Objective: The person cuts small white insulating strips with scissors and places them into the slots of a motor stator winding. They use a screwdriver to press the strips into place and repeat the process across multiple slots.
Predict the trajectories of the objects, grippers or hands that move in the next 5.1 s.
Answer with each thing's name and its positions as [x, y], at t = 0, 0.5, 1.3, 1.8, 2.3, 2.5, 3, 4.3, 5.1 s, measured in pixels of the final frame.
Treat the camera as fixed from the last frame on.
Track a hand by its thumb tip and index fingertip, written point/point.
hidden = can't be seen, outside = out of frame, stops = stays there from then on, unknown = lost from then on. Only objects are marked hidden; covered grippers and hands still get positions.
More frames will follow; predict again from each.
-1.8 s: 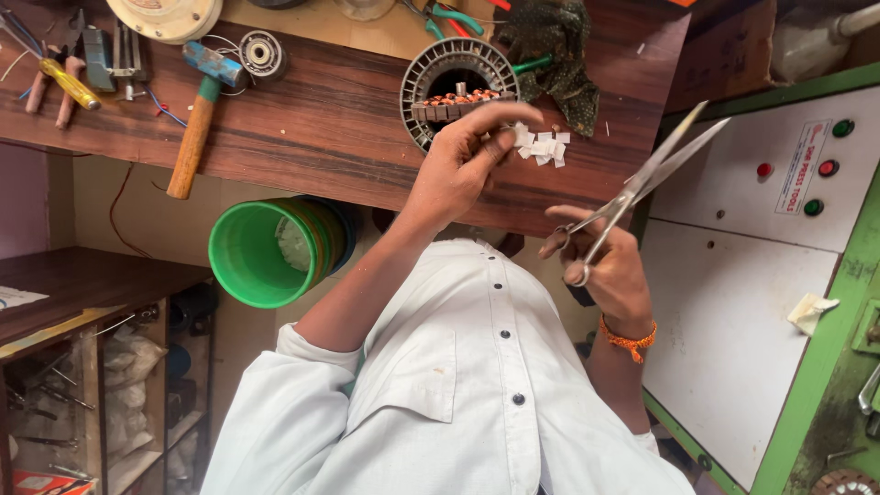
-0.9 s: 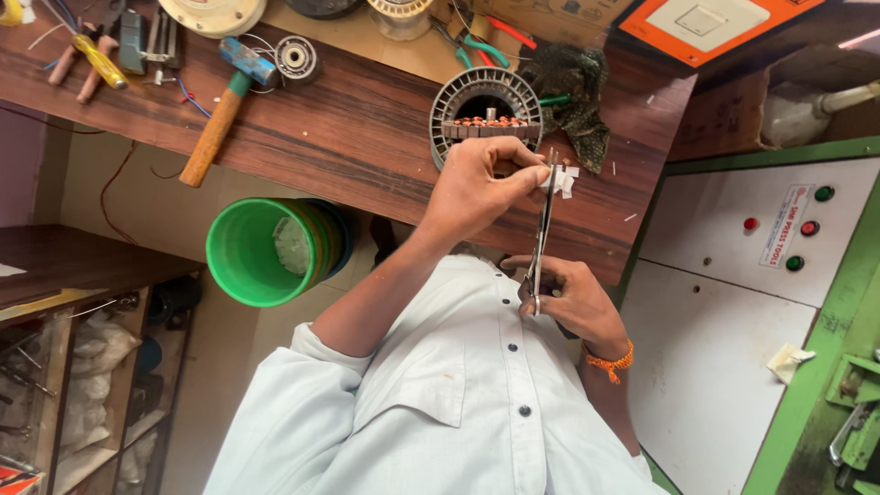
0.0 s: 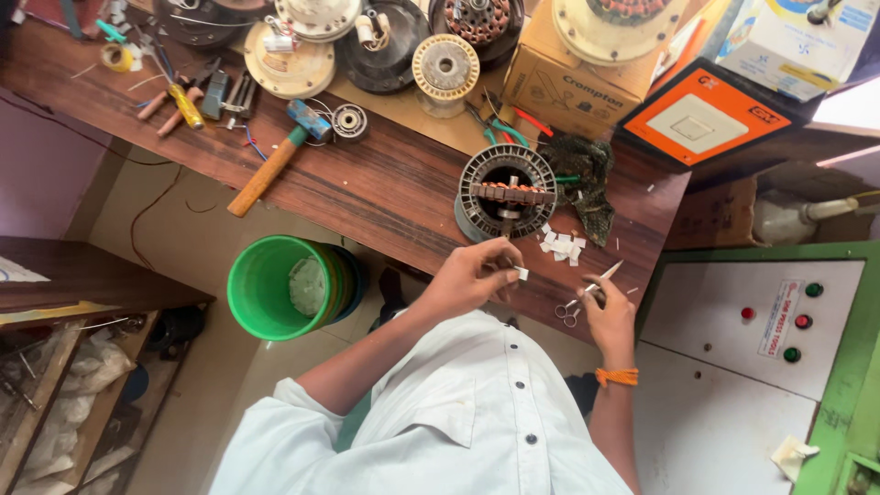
steel scissors: [588, 290] [596, 272] stops
small white insulating strip: [521, 274] [514, 272] [545, 267] [557, 262] [549, 282] [538, 282] [533, 299] [520, 311] [535, 236]
left hand: [514, 274]/[518, 269] [509, 278]/[508, 272] [540, 266]/[538, 267] [546, 273]/[548, 254] [545, 287]/[553, 270] [523, 284]/[533, 275] [532, 297]/[528, 298] [518, 316]/[519, 302] [508, 208]/[526, 169]
right hand: [580, 290]/[588, 276] [519, 276]/[520, 262] [550, 272]/[554, 260] [558, 255]/[556, 261] [557, 283]/[562, 278] [543, 284]/[549, 280] [533, 300]/[547, 297] [529, 310]/[530, 312] [538, 235]/[545, 235]

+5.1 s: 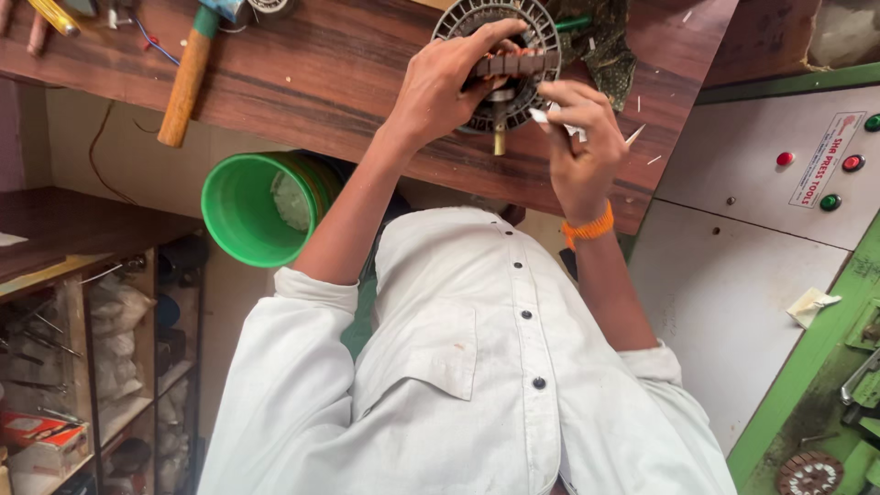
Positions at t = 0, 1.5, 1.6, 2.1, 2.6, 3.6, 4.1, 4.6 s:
copper-wound motor stator with shaft: [506, 65] [522, 37] [524, 38] [522, 49] [528, 66] [581, 46] [589, 37] [581, 33]
small white insulating strip: [539, 117] [539, 47] [536, 56] [536, 56] [532, 75] hidden hidden hidden
left hand: [500, 79]/[520, 17] [526, 59]/[526, 15] [527, 59]/[528, 17] [532, 73]/[538, 26] [525, 85]/[532, 60] [564, 73]/[560, 54] [570, 67]/[566, 47] [568, 65]/[562, 42]
right hand: [542, 113]/[551, 113] [548, 49]/[550, 45] [553, 54]/[542, 51] [550, 58]/[546, 44] [546, 76]/[547, 72] [596, 67]/[575, 64] [595, 59]/[579, 57] [579, 67]/[565, 51]

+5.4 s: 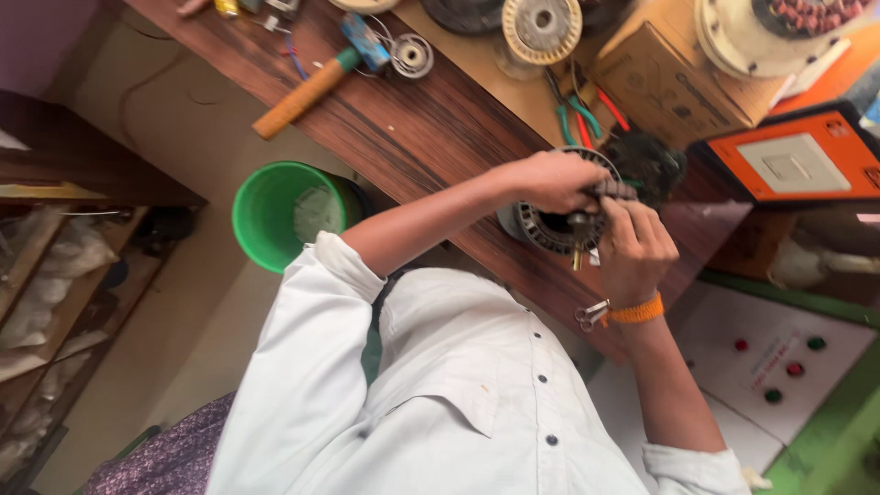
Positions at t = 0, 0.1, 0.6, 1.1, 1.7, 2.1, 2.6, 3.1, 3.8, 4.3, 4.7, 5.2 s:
copper-wound motor stator with shaft: [608, 193] [602, 206] [580, 221] [582, 225] [582, 221] [581, 224] [582, 224] [584, 227] stops
left hand: [591, 211]/[597, 192] [586, 220]/[598, 200] [574, 237]/[583, 197] [577, 241]/[579, 209] [577, 237]/[579, 205] [581, 242]/[581, 202] [578, 235]/[574, 207] [579, 241]/[575, 211] [573, 243]/[574, 213] [570, 257]/[576, 224] [569, 268]/[576, 232] [575, 276]/[576, 238]
right hand: [614, 219]/[608, 202] [603, 220]/[603, 213] [601, 237]/[604, 196] [584, 241]/[600, 205] [576, 232]/[602, 200] [578, 237]/[599, 209] [580, 238]/[600, 208] [580, 236]/[599, 213] [586, 246]/[602, 218] [590, 262]/[601, 240] [589, 273]/[600, 252] [592, 271]/[605, 257]

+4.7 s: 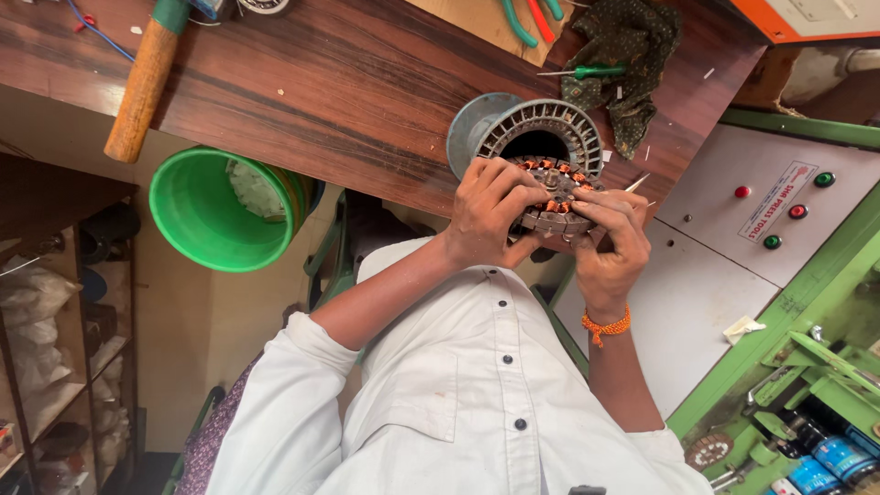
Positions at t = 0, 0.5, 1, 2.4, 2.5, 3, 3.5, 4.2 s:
left hand: [542, 231]/[543, 195] [550, 239]/[544, 201] [541, 221]/[554, 201] [518, 262]/[518, 242] [536, 284]/[537, 261] [566, 284]/[589, 249] [578, 270]/[601, 261] [593, 271]/[587, 258]
right hand: [567, 226]/[575, 207] [569, 222]/[582, 210] [565, 215]/[584, 194] [499, 231]/[523, 213] [507, 231]/[516, 221] [569, 225]/[577, 203] [573, 229]/[578, 223] [597, 217]/[598, 213]

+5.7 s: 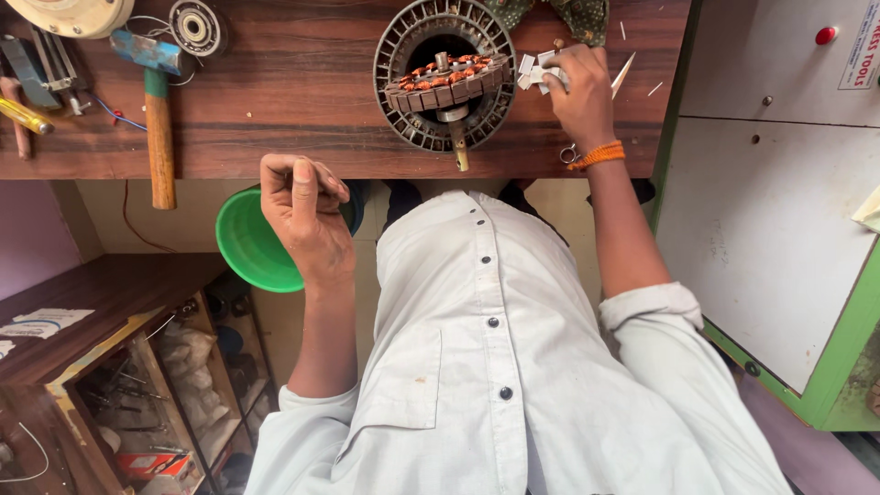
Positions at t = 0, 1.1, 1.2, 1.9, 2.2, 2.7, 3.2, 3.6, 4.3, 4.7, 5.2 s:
steel scissors: [616, 85] [616, 85] [616, 85] [583, 126] [588, 126] [596, 136] [682, 138] [677, 136] outside outside [805, 86]
small white insulating strip: [553, 77] [564, 107] [573, 112] [544, 223] hidden hidden hidden hidden hidden hidden hidden
left hand: [302, 163]/[307, 173] [454, 180]/[451, 176] [484, 191]/[479, 181] [534, 222]/[539, 210] [541, 240]/[550, 230] [422, 65]/[418, 24] [344, 235]/[368, 235] [490, 191]/[506, 169] [616, 247]/[649, 244] [630, 239]/[673, 242] [628, 308]/[665, 300]
right hand: [539, 66]/[545, 54] [567, 104]/[570, 100] [578, 107]/[584, 106] [572, 136]/[586, 139] [564, 148]/[583, 141] [582, 167]/[623, 123] [618, 139]/[623, 130] [626, 175]/[619, 138] outside outside [857, 145]/[797, 154]

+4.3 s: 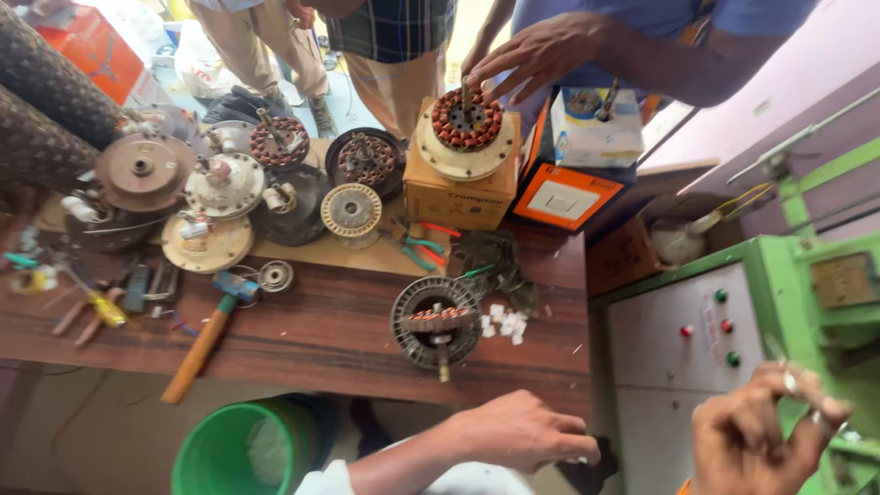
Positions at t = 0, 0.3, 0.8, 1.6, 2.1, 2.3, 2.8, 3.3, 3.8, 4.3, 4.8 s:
steel scissors: [797, 388] [725, 369] [640, 347] [623, 410] [553, 443] [543, 446] [533, 423] [524, 408] [520, 392] [518, 391] [523, 399]
small white insulating strip: hidden hidden hidden [581, 396] [531, 386] [522, 393] [517, 375] [512, 361] [506, 348] stops
left hand: [560, 459]/[582, 456] [566, 447]/[593, 446] outside [566, 399]/[572, 394] [527, 378]/[526, 379] [519, 380]/[516, 383] [514, 364]/[512, 362] [509, 352]/[507, 352] [505, 339]/[501, 338] [499, 339]/[496, 340] [501, 343]/[496, 347]
right hand: [856, 410]/[823, 406] [843, 438]/[826, 427] [676, 384]/[648, 388] [602, 473]/[581, 434] outside/[523, 480] outside/[519, 491] outside/[509, 466] outside/[498, 442] [527, 477]/[494, 429] [526, 476]/[506, 448] [542, 475]/[527, 460]

